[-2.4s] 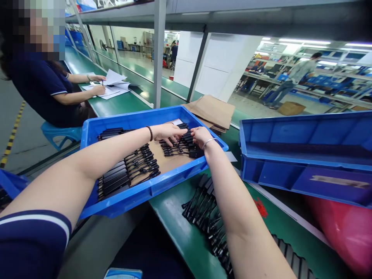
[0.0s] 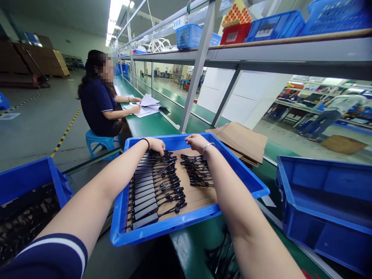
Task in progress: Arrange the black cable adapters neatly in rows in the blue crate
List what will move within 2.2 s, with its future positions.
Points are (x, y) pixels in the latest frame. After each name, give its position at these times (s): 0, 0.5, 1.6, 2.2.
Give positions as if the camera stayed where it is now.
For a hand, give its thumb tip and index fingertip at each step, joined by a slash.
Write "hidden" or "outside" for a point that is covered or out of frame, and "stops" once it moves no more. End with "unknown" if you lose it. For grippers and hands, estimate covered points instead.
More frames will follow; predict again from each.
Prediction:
black cable adapter: (157, 153) (159, 155) (167, 151) (167, 150)
left hand: (165, 156)/(163, 154) (166, 157)/(170, 149) (171, 153)/(172, 149) (173, 153)/(171, 150)
right hand: (186, 137)/(187, 138) (183, 153)/(180, 152) (175, 151)/(174, 151) (173, 149)/(174, 150)

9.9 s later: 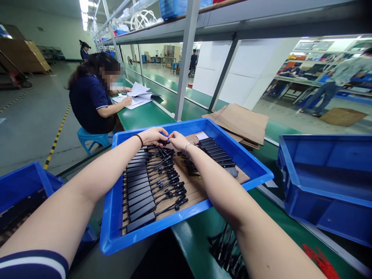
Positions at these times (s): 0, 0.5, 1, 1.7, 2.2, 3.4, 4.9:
left hand: (170, 141)/(170, 137) (168, 137)/(166, 136) (158, 145)/(169, 133) (163, 151)/(166, 151) (160, 151)/(165, 151) (164, 150)/(164, 146) (169, 147)/(168, 144)

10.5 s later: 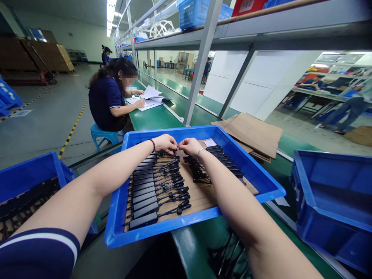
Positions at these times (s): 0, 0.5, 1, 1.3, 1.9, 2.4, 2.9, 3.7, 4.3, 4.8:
left hand: (180, 150)/(178, 147) (180, 149)/(179, 148) (180, 150)/(179, 149) (180, 152)/(179, 150) (181, 150)/(179, 148) (179, 152)/(179, 148) (181, 151)/(179, 148) (172, 159)/(174, 156) (170, 162)/(173, 160) (172, 167)/(169, 163)
right hand: (180, 149)/(179, 148) (179, 148)/(179, 148) (180, 149)/(180, 149) (181, 150)/(181, 150) (183, 149)/(182, 150) (180, 148)/(180, 149) (179, 148)/(180, 151) (188, 146)/(186, 148) stops

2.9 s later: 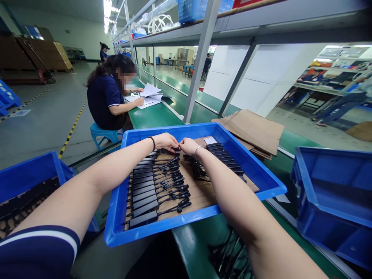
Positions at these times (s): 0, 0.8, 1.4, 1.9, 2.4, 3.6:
left hand: (181, 149)/(179, 146) (171, 157)/(174, 154) (169, 160)/(173, 158) (171, 165)/(169, 161) (170, 161)/(170, 157) (173, 166)/(174, 158)
right hand: (179, 146)/(180, 149) (188, 144)/(186, 146) (187, 145)/(185, 146) stops

